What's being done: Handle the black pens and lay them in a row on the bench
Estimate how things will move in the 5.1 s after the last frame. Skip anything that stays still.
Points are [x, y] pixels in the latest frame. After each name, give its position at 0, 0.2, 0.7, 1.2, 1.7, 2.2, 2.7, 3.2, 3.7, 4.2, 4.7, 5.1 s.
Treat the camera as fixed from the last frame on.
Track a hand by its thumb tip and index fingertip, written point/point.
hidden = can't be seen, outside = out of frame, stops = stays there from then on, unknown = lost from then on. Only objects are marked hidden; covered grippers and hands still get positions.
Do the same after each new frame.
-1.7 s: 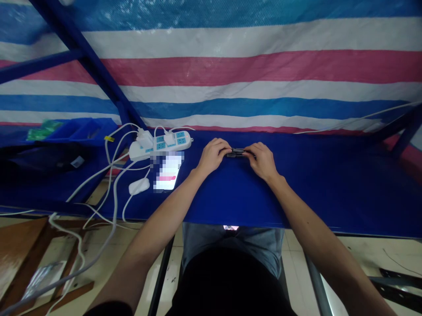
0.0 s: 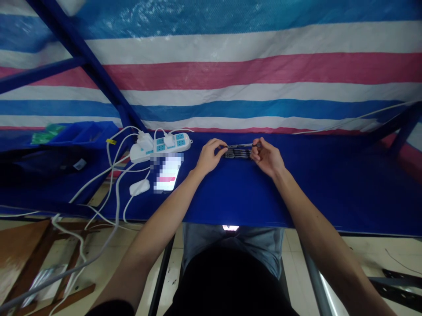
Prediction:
bunch of black pens: [237, 154] [237, 154] [237, 154] [238, 152] [238, 155] [237, 170] [237, 162] [236, 167] [235, 164] [237, 169] [236, 171] [236, 173]
left hand: [226, 148]/[227, 147] [227, 148]/[228, 147] [224, 144]/[225, 143] [233, 155]/[232, 140] [236, 161]/[237, 148] [236, 177]/[237, 159] [239, 171]/[239, 150] [237, 173]/[237, 157] [241, 172]/[237, 151] [243, 177]/[240, 155] [242, 181]/[238, 154] [243, 180]/[241, 156]
right hand: [263, 136]/[252, 145] [263, 135]/[253, 145] [252, 141]/[250, 142] [239, 156]/[238, 145] [238, 161]/[236, 148] [240, 179]/[236, 163] [240, 168]/[238, 155] [241, 174]/[237, 161] [240, 165]/[238, 152] [240, 169]/[240, 154] [238, 171]/[238, 156] [239, 170]/[237, 157]

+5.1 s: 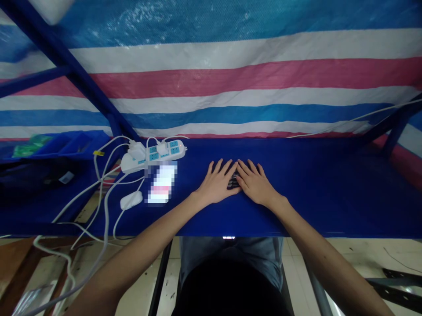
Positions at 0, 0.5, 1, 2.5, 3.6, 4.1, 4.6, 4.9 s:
left hand: [241, 188]/[238, 163] [240, 186]/[237, 165] [242, 183]/[238, 160] [224, 163]/[226, 161] [219, 160]/[219, 158] [220, 160]/[220, 159] [219, 160]/[220, 159] [215, 157]/[216, 167]
right hand: [237, 178]/[235, 163] [237, 180]/[235, 165] [244, 160]/[240, 154] [240, 163]/[239, 163] [236, 162]/[228, 157] stops

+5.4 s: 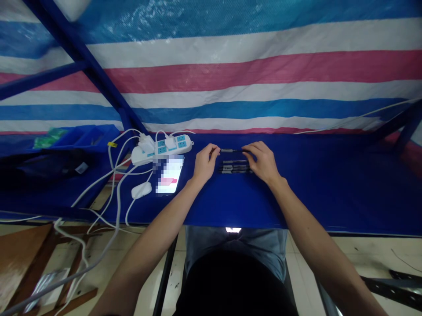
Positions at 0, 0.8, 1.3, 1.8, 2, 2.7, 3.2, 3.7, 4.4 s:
black pen: [233, 150] [235, 156] [235, 157] [235, 155] [235, 154] [235, 155] [237, 149] [243, 149] [242, 148]
left hand: [219, 149]/[220, 153] [227, 156]/[226, 155] [228, 155]/[227, 158] [224, 152]/[226, 158] stops
right hand: [245, 152]/[240, 150] [239, 157]/[236, 157] [238, 157]/[235, 158] [240, 155]/[238, 155] [239, 155]/[237, 156] [239, 156]/[238, 156] [250, 142]/[246, 146] [264, 133]/[252, 148] [272, 131]/[249, 145]

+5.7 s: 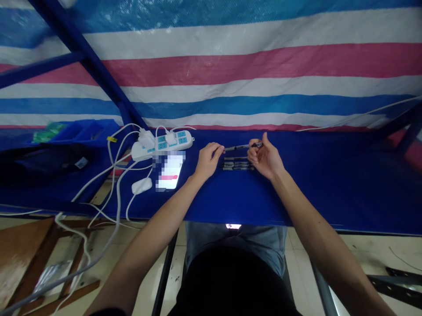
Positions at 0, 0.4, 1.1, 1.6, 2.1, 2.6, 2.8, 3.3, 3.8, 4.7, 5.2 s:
black pen: [242, 147] [242, 146] [242, 146] [242, 146] [242, 146] [242, 146] [243, 145] [238, 148] [239, 157] hidden hidden
left hand: [224, 146]/[224, 154] [223, 146]/[225, 154] [224, 146]/[225, 154] [224, 146]/[225, 154] [224, 146]/[225, 153] [224, 146]/[226, 153] [224, 147]/[226, 154] [223, 148]/[224, 148] [235, 171]/[237, 154] [235, 172]/[239, 158] [235, 173]/[239, 160]
right hand: [264, 130]/[251, 144] [266, 129]/[251, 144] [268, 129]/[252, 144] [269, 129]/[252, 144] [263, 131]/[254, 144] [264, 131]/[253, 144] [269, 129]/[252, 144] [246, 148]/[246, 149] [240, 166]/[241, 156] [240, 174]/[242, 170] [241, 173]/[243, 170]

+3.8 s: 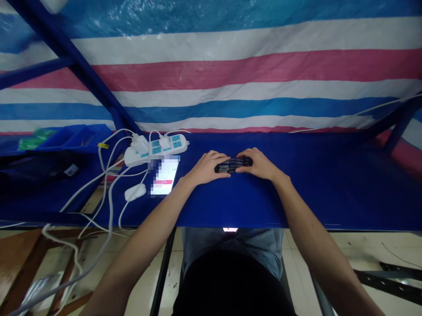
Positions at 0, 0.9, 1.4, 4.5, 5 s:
left hand: [230, 175]/[232, 157] [230, 175]/[234, 161] [231, 177]/[234, 163] [223, 155]/[225, 155] [226, 155]/[226, 157]
right hand: [236, 170]/[236, 159] [235, 177]/[238, 173] [236, 176]/[239, 173] unknown

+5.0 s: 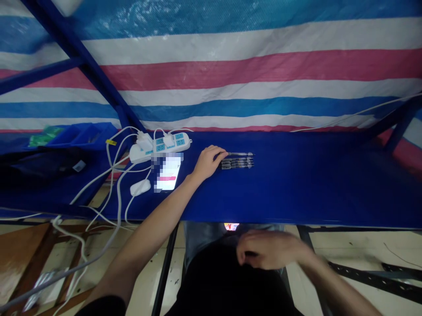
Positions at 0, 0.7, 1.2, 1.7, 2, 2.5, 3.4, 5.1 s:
black pen: [237, 154] [235, 143] [234, 150] [234, 149] [234, 151] [231, 150] [232, 149] [237, 150]
left hand: [227, 152]/[228, 155] [231, 145]/[231, 142] [229, 148]/[229, 150] [229, 148]/[229, 148] [230, 150]/[231, 151] [226, 147]/[227, 151] stops
right hand: [251, 258]/[242, 268] [239, 145]/[236, 141] [242, 151]/[238, 151] [241, 151]/[236, 150] [242, 150]/[239, 153] [237, 149]/[235, 151] [239, 150]/[236, 150] [220, 231]/[217, 223]

